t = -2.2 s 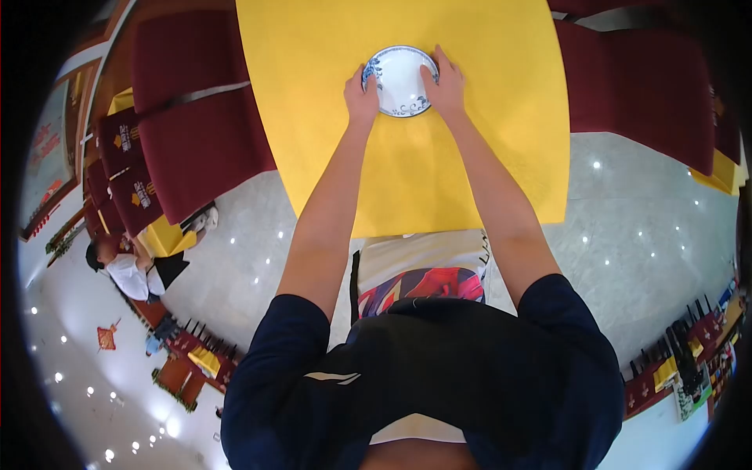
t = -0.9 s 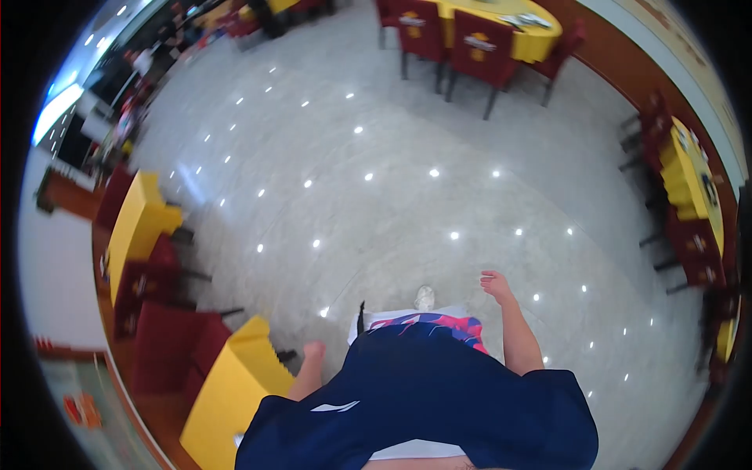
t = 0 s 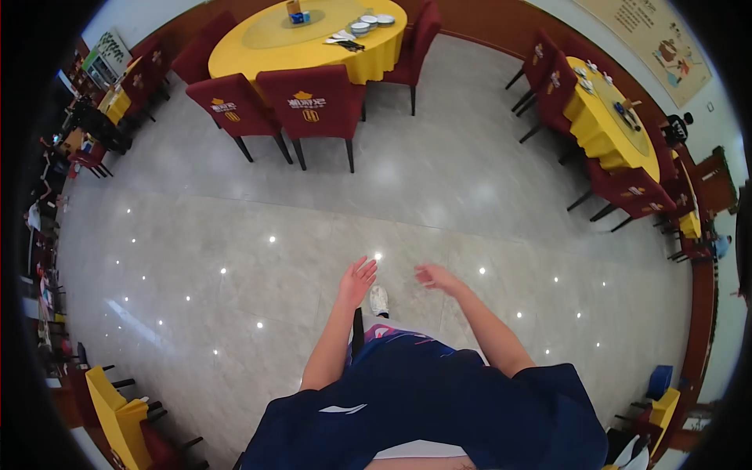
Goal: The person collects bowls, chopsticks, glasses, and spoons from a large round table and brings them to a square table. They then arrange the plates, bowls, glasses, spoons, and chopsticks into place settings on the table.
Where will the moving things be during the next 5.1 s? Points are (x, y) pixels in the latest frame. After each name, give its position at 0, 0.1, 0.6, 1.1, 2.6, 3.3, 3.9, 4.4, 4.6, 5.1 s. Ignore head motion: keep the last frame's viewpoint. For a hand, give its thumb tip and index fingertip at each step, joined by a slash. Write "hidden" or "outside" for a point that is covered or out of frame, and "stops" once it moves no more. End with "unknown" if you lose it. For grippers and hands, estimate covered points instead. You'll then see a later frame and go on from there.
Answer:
stack of white bowls with blue rims: (369, 21) (369, 21) (369, 21) (369, 21) (367, 23) outside outside (422, 46) (446, 76) (432, 197)
left hand: (354, 264)/(367, 259) (359, 233)/(370, 233) (385, 149)/(389, 150) (389, 69)/(394, 73) (345, 26)/(345, 30) outside outside/(356, 6) (431, 52)/(418, 59) (461, 85)/(450, 95) (455, 218)/(438, 230)
right hand: (426, 264)/(417, 268) (446, 218)/(436, 222) (491, 186)/(488, 182) (476, 76)/(471, 75) (370, 22)/(372, 25) (375, 3)/(373, 8) outside/(359, 2) (410, 47)/(403, 57) (434, 80)/(430, 93) (415, 208)/(411, 226)

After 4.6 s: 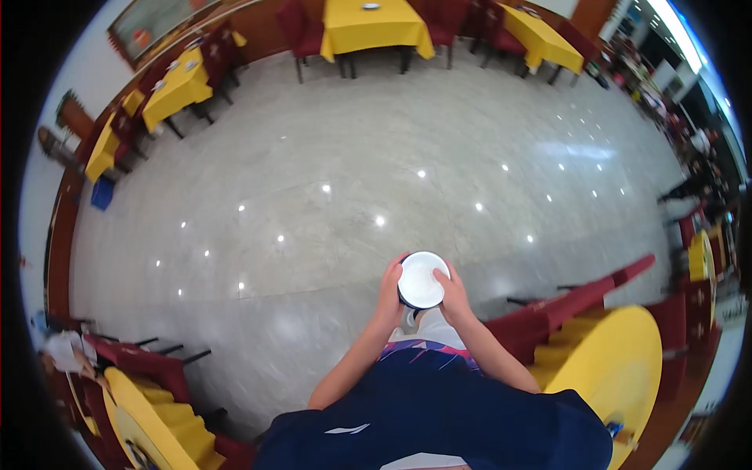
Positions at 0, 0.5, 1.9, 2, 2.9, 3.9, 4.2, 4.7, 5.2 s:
stack of white bowls with blue rims: (423, 280) (397, 117) (367, 4) outside outside (352, 1) outside outside hidden
left hand: (399, 267)/(408, 256) (376, 115)/(383, 118) (359, 9)/(362, 11) (364, 3)/(367, 6) (355, 1)/(358, 2) (345, 3)/(346, 6) (357, 13)/(359, 15) (407, 34)/(405, 35) (425, 79)/(422, 81)
right hand: (437, 270)/(434, 259) (405, 127)/(403, 124) (371, 12)/(370, 16) (375, 7)/(374, 10) (363, 3)/(364, 6) (357, 5)/(363, 9) (401, 27)/(401, 32) (373, 66)/(376, 65) (370, 102)/(372, 101)

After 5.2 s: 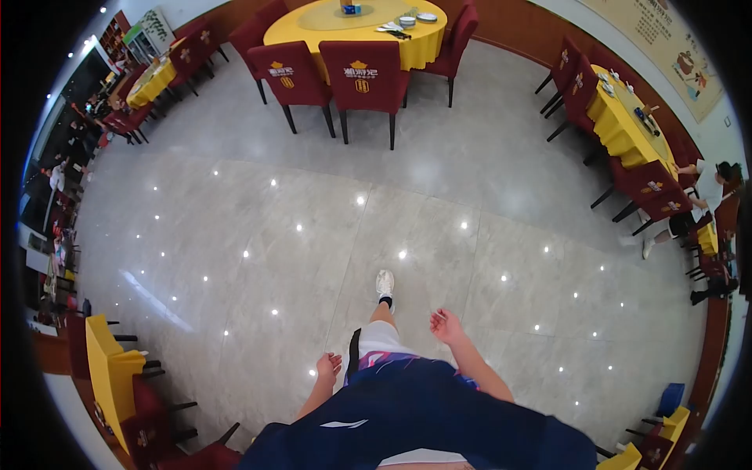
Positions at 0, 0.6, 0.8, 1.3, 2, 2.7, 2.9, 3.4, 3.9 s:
bundle of black chopsticks: (398, 34) (398, 34) (398, 34) (398, 34) (398, 34) (395, 33) (395, 33) (399, 35) (412, 24)
left hand: (328, 351)/(333, 351) (368, 143)/(372, 147) (402, 109)/(403, 112) (425, 51)/(431, 57) (389, 30)/(391, 30) (396, 33)/(394, 33) (393, 25)/(393, 27) (393, 21)/(395, 24) (404, 18)/(406, 24)
right hand: (444, 308)/(439, 310) (486, 176)/(482, 178) (491, 153)/(487, 153) (481, 63)/(477, 64) (418, 28)/(419, 32) (403, 29)/(408, 31) (405, 30)/(409, 31) (410, 31)/(412, 32) (420, 20)/(423, 22)

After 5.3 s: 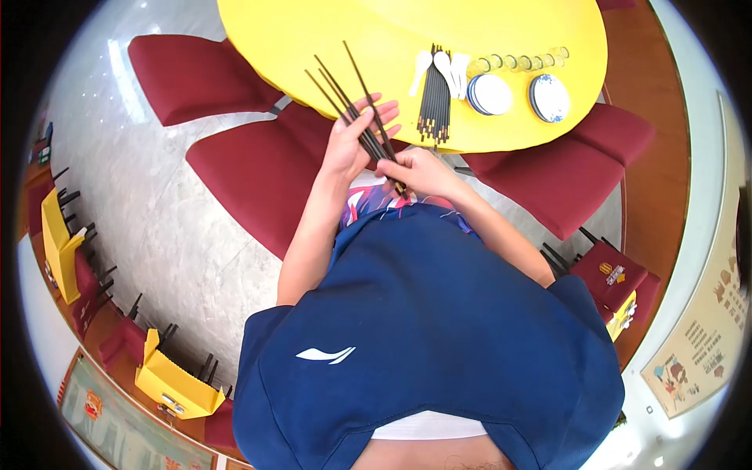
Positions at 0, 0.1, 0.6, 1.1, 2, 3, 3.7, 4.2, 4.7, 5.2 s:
bundle of black chopsticks: (364, 129) (365, 136) (377, 139) (381, 137) (396, 134) (386, 134) (372, 134) (381, 134) (389, 134) (430, 139)
left hand: (369, 108)/(377, 96) (360, 110)/(371, 100) (391, 130)/(409, 124) (395, 124)/(409, 116) (414, 126)/(425, 109) (399, 120)/(405, 110) (384, 124)/(390, 112) unknown
right hand: (381, 170)/(389, 187) (398, 139)/(391, 165) (442, 127)/(458, 133) (443, 129)/(452, 135) (443, 142)/(454, 145) (441, 133)/(452, 139) (441, 134)/(449, 139) (441, 133)/(453, 128) (447, 177)/(454, 182) (447, 187)/(455, 182)

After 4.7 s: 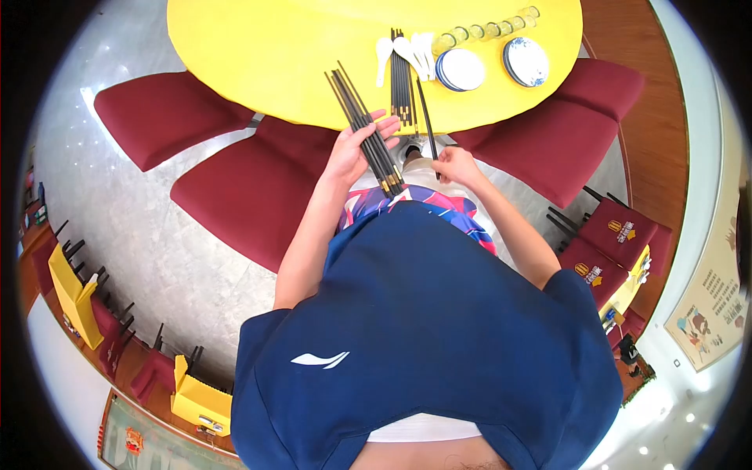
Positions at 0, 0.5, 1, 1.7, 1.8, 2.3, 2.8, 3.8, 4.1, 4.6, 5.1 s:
bundle of black chopsticks: (367, 133) (410, 133) (415, 245) (366, 396) (363, 404) (302, 419) (266, 425) (224, 432) (214, 435) (214, 426) (216, 422)
left hand: (374, 124)/(384, 113) (419, 129)/(423, 117) (429, 239)/(426, 225) (372, 390)/(367, 384) (367, 397)/(363, 391) (305, 412)/(316, 413) (269, 418)/(276, 420) (230, 429)/(234, 431) (218, 430)/(221, 433) (214, 423)/(217, 425) (216, 420)/(218, 421)
right hand: (435, 164)/(443, 167) (433, 176)/(441, 170) (324, 194)/(315, 200) (335, 408)/(346, 404) (336, 415)/(347, 412) (276, 424)/(285, 425) (251, 427)/(253, 426) (212, 433)/(215, 433) (207, 437)/(209, 436) (217, 426)/(215, 420) (219, 421)/(218, 416)

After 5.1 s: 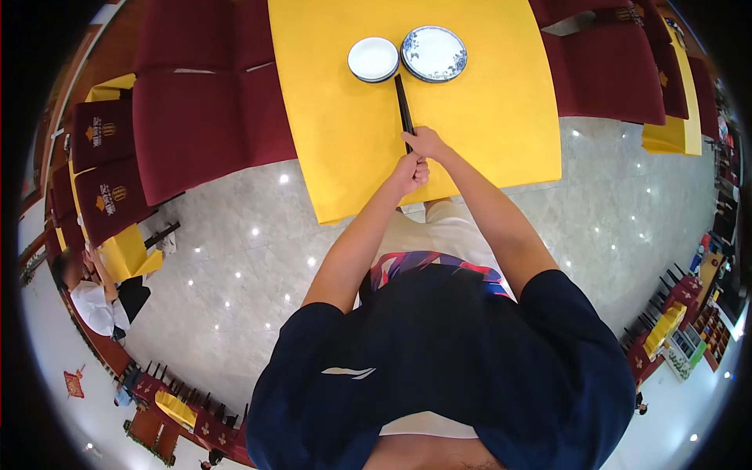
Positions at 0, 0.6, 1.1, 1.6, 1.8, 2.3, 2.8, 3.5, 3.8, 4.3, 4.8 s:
bundle of black chopsticks: (405, 117) (405, 83) (405, 70) (402, 82) (401, 85) (404, 119) hidden hidden hidden hidden hidden
left hand: (423, 148)/(418, 160) (427, 132)/(420, 147) (419, 118)/(416, 131) (391, 139)/(375, 133) (401, 123)/(387, 117) (429, 200)/(423, 206) (448, 381)/(445, 377) (444, 422)/(443, 420) (449, 434)/(446, 433) (468, 443)/(466, 442) (471, 450)/(469, 451)
right hand: (401, 135)/(413, 144) (397, 90)/(409, 101) (415, 109)/(427, 106) (464, 225)/(472, 215) (473, 307)/(471, 306) (389, 355)/(386, 351) (403, 412)/(403, 407) (408, 436)/(407, 434) (412, 440)/(412, 437) (429, 442)/(430, 439) (458, 453)/(458, 451)

